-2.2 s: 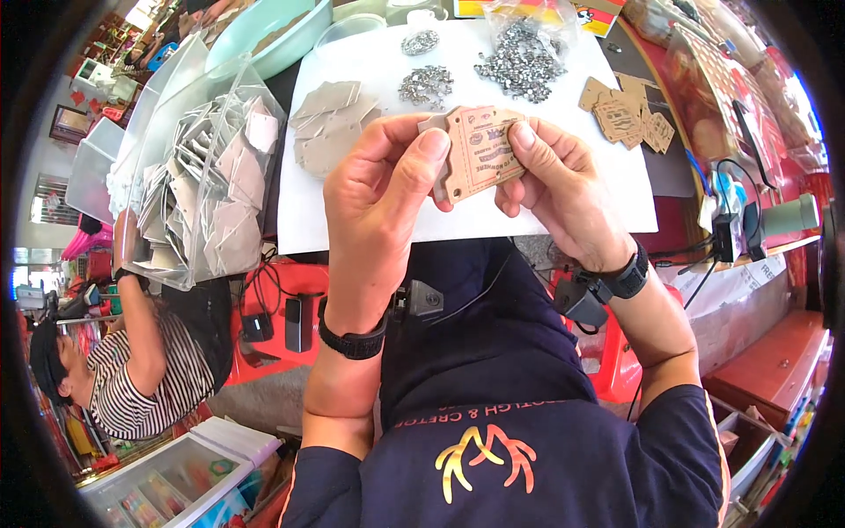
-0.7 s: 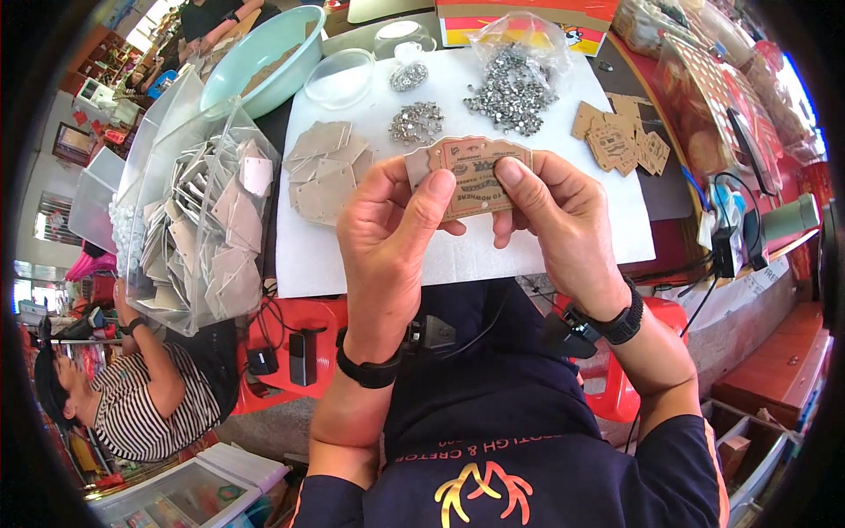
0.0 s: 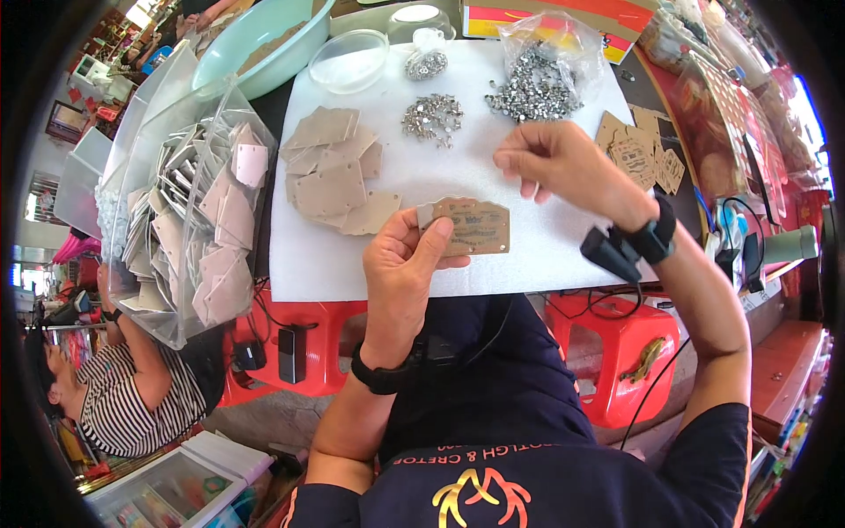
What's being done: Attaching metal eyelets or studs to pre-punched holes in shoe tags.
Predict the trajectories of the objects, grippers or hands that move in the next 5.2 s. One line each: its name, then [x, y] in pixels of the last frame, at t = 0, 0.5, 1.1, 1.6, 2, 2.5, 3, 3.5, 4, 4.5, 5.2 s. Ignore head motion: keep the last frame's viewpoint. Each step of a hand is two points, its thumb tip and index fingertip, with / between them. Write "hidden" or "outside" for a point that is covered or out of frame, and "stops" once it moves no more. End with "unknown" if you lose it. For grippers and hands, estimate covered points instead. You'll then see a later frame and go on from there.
brown printed shoe tag with grey backing: [469, 226] [469, 232] [470, 222] [475, 220] [474, 216] [507, 236] [519, 249] [510, 243] [505, 240] [499, 235] [502, 256]
left hand: [445, 219]/[448, 211] [447, 227]/[453, 215] [445, 218]/[451, 206] [452, 214]/[458, 204] [452, 209]/[455, 196] [485, 222]/[488, 210] [502, 237]/[507, 223] [496, 227]/[495, 215] [493, 225]/[491, 217] [488, 221]/[484, 208] [484, 234]/[487, 232]
right hand: [500, 159]/[508, 174] [458, 142]/[462, 140] [504, 159]/[508, 155] [498, 157]/[507, 152] [494, 156]/[504, 153] [492, 194]/[493, 198] [509, 207]/[508, 208] [514, 221]/[502, 211] [506, 218]/[497, 211] [503, 217]/[494, 213] [515, 233]/[503, 215]

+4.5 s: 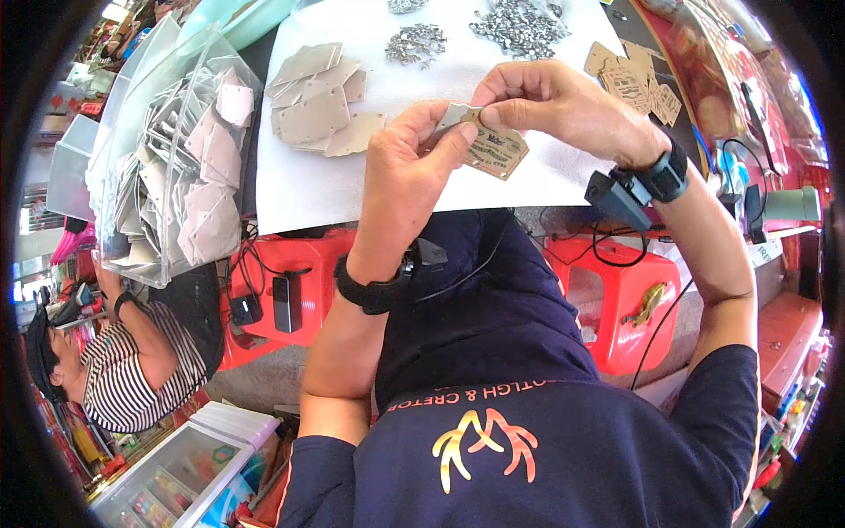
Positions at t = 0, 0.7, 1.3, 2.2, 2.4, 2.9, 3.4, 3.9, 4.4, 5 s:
brown printed shoe tag with grey backing: [487, 144] [492, 166] [465, 143] [433, 156] [435, 160] [449, 157] [463, 153] [484, 145] [484, 147] [494, 162]
left hand: [474, 128]/[471, 119] [471, 143]/[475, 144] [451, 138]/[463, 114] [415, 152]/[421, 129] [411, 151]/[414, 129] [423, 143]/[432, 125] [447, 130]/[453, 118] [472, 123]/[474, 110] [477, 126]/[476, 115] [491, 142]/[474, 134]
right hand: [489, 124]/[481, 122] [503, 141]/[491, 126] [500, 136]/[490, 145] [521, 51]/[527, 55] [537, 78]/[545, 79] [527, 84]/[532, 81] [524, 94]/[528, 102] [499, 120]/[498, 109] [498, 126]/[501, 115] [508, 140]/[513, 136]

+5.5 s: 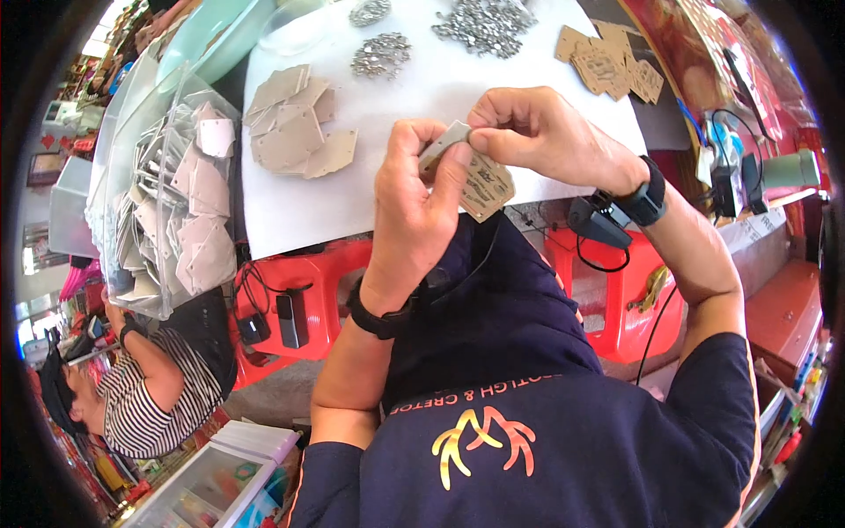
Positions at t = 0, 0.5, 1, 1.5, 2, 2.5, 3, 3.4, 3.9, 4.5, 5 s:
brown printed shoe tag with grey backing: [474, 173] [424, 150] [393, 149] [389, 152] [391, 154] [387, 154] [390, 152] [410, 149] [422, 158] [412, 150] [405, 147]
left hand: [462, 148]/[448, 142] [395, 124]/[393, 116] [389, 149]/[397, 118] [393, 148]/[409, 135] [396, 150]/[411, 138] [389, 149]/[403, 132] [399, 151]/[407, 127] [414, 149]/[420, 125] [431, 160]/[442, 134] [426, 149]/[435, 129] [423, 141]/[424, 124]
right hand: [475, 140]/[474, 142] [469, 145]/[470, 163] [440, 135]/[443, 151] [419, 64]/[420, 61] [397, 75]/[398, 70] [490, 99]/[493, 95] [486, 101]/[487, 94] [454, 108]/[461, 116] [453, 133]/[446, 145] [448, 118]/[438, 133] [445, 114]/[438, 140]

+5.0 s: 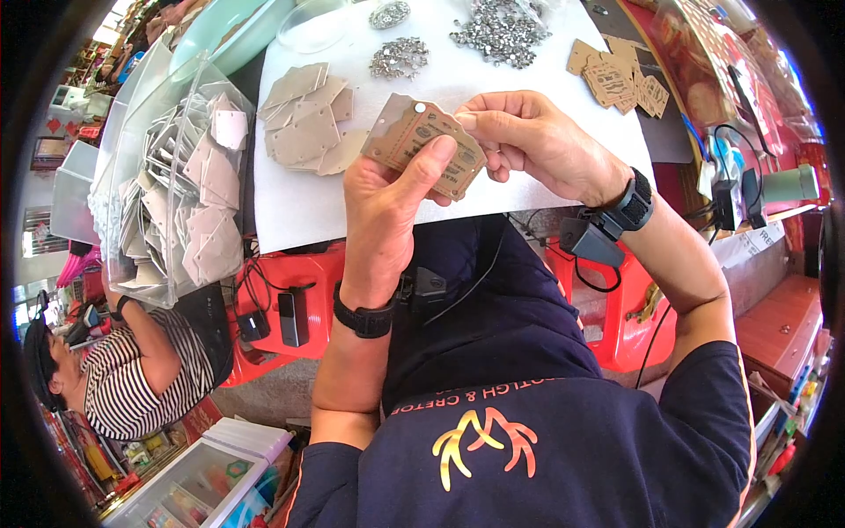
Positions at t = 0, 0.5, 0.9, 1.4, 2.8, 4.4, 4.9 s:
brown printed shoe tag with grey backing: [425, 147] [424, 151] [423, 150] [416, 149] [418, 138] [421, 129] [422, 128]
left hand: [444, 142]/[444, 126] [445, 147]/[446, 134] [445, 147]/[448, 131] [434, 143]/[435, 126] [433, 139]/[433, 117] [444, 125]/[446, 107] [444, 120]/[444, 107]
right hand: [465, 117]/[457, 142] [463, 128]/[453, 142] [463, 125]/[453, 143] [462, 144]/[449, 142] [511, 61]/[509, 60] [472, 117]/[476, 109] [467, 122]/[474, 114]

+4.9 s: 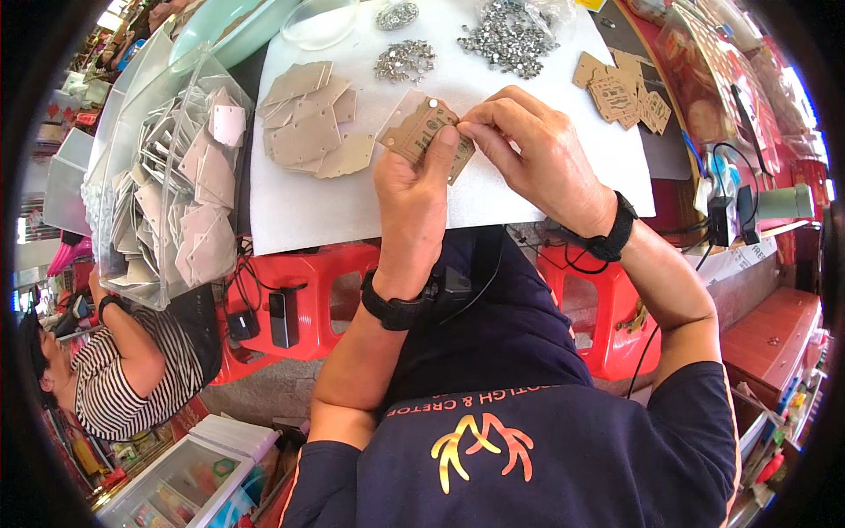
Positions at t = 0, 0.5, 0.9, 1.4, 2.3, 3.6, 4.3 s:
brown printed shoe tag with grey backing: [426, 136] [425, 141] [423, 144] [429, 146] [448, 148] [652, 156] [650, 155]
left hand: [450, 129]/[450, 115] [447, 134]/[444, 115] [451, 141]/[446, 121] [457, 146]/[456, 126] [470, 151]/[474, 130] [518, 186]/[519, 169] [526, 186]/[524, 169]
right hand: [473, 132]/[480, 125] [468, 137]/[476, 133] [471, 140]/[477, 130] [477, 142]/[483, 132] [494, 148]/[483, 139] [666, 149]/[667, 155] [664, 150]/[669, 151]

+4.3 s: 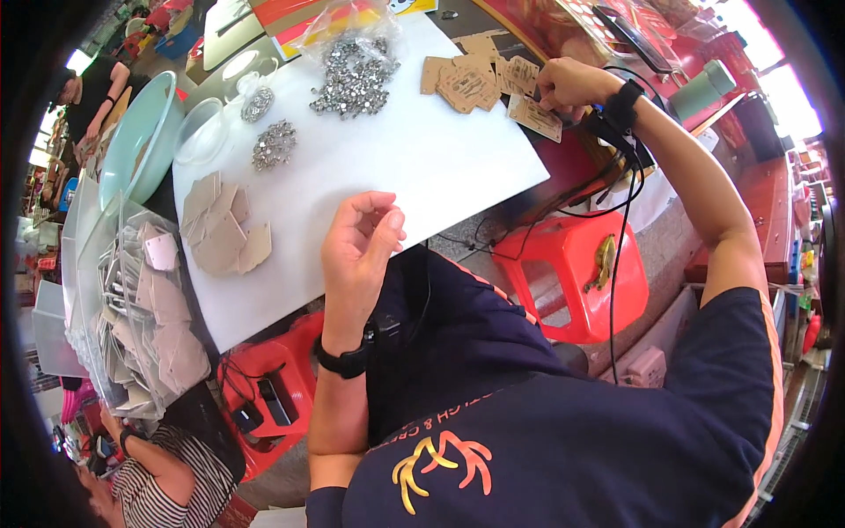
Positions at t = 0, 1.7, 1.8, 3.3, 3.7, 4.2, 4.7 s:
brown printed shoe tag with grey backing: [535, 117] [390, 227] [390, 226] [309, 229] [280, 246] stops
left hand: [395, 213]/[392, 198] [384, 245]/[360, 239] [382, 246]/[358, 246] [326, 240]/[317, 206] [293, 246]/[284, 222] [287, 251]/[278, 229] [284, 249]/[284, 228]
right hand: [546, 106]/[552, 104] [446, 209]/[446, 189] [445, 204]/[443, 184] [360, 228]/[362, 237] [324, 240]/[331, 246] [305, 143]/[304, 140] [295, 146]/[298, 143]

